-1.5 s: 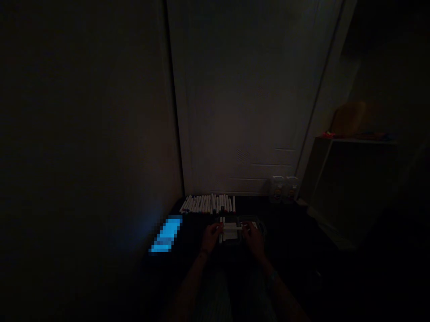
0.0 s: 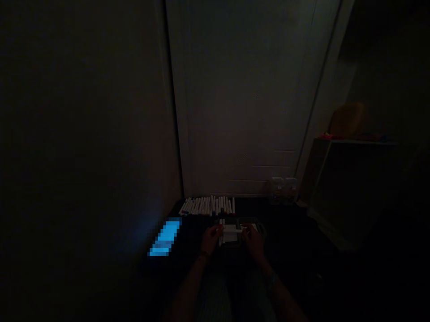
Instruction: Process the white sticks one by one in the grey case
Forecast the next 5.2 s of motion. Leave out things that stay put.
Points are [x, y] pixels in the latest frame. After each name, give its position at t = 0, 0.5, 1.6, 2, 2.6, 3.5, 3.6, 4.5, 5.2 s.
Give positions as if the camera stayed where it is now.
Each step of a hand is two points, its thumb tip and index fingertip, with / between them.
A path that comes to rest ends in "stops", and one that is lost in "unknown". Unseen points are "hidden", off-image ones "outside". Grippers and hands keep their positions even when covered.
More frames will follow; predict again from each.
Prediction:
left hand: [221, 229]/[222, 228] [222, 228]/[222, 229] [221, 228]/[222, 228] [221, 230]/[222, 229] [218, 231]/[219, 232] [219, 234]/[221, 236] [219, 235]/[221, 236] [221, 235]/[224, 225] [220, 235]/[224, 226]
right hand: [245, 230]/[243, 227] [246, 229]/[243, 227] [246, 230]/[243, 227] [245, 231]/[242, 228] [243, 237]/[238, 232] [242, 239]/[238, 235] [243, 239]/[238, 235] [232, 242]/[229, 236] [228, 248]/[225, 240]

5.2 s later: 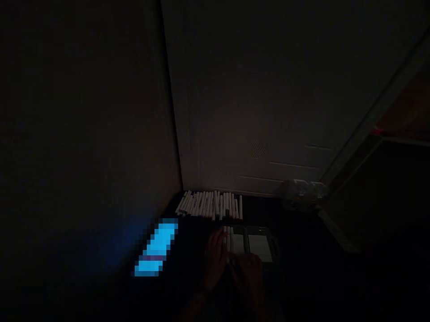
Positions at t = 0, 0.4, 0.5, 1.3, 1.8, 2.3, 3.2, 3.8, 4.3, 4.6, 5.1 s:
white marker stick: [232, 243] [232, 244] [232, 244] [232, 242] [233, 242] [238, 229] [239, 250] [236, 244] stops
left hand: [224, 245]/[229, 234] [223, 246]/[230, 234] [224, 245]/[230, 234] [226, 248]/[231, 235] [229, 247]/[233, 235] [229, 248]/[232, 234] [233, 252]/[234, 251] [225, 245]/[225, 241] [225, 245]/[226, 240] [226, 246]/[227, 244] [227, 247]/[228, 246]
right hand: [234, 266]/[230, 255] [236, 265]/[231, 255] [236, 263]/[234, 254] [237, 259]/[237, 250] [238, 253]/[237, 248] [241, 242]/[240, 241] [253, 250]/[248, 247] [254, 246]/[248, 242] [253, 246]/[249, 243] [253, 247]/[247, 243] [252, 249]/[247, 244]

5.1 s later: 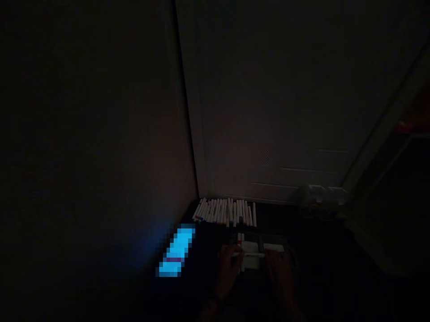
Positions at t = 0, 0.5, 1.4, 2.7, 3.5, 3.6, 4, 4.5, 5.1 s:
white marker stick: [252, 254] [252, 256] [252, 255] [251, 253] [253, 254] [252, 253] [251, 257] [256, 249] [263, 247]
left hand: [242, 254]/[243, 253] [242, 254]/[243, 253] [243, 254]/[244, 253] [242, 253]/[243, 251] [242, 254]/[244, 252] [242, 255]/[243, 252] [239, 254]/[239, 251] [237, 250]/[238, 246] [238, 250]/[241, 247]
right hand: [269, 258]/[263, 252] [269, 258]/[264, 252] [270, 258]/[263, 253] [270, 258]/[264, 251] [271, 258]/[266, 252] [269, 258]/[266, 249] [267, 261]/[261, 256] [278, 257]/[274, 252] [273, 260]/[270, 254]

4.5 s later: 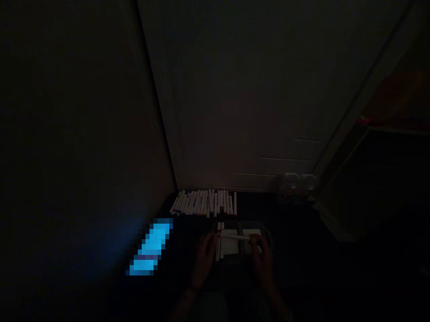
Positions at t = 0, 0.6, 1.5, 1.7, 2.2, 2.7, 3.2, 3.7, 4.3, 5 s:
white marker stick: [234, 237] [241, 234] [226, 240] stops
left hand: [216, 240]/[217, 235] [217, 240]/[220, 237] [217, 241]/[223, 231] [217, 241]/[223, 231] [219, 241]/[224, 231] [220, 242]/[225, 231] [222, 243]/[228, 231] stops
right hand: [254, 242]/[251, 238] [250, 245]/[247, 240] [230, 264]/[226, 253] [230, 262]/[224, 253] [232, 258]/[226, 254] [232, 260]/[228, 260] stops

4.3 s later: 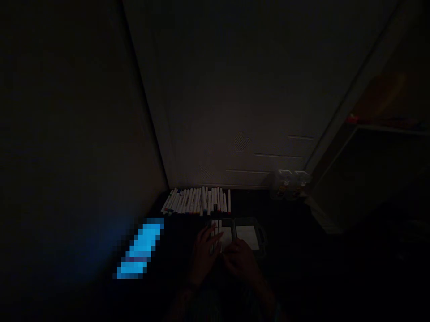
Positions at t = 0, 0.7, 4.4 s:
left hand: [219, 244]/[224, 233] [219, 243]/[222, 232] [197, 217]/[198, 212]
right hand: [225, 258]/[222, 261] [226, 258]/[224, 261] [243, 239]/[240, 240]

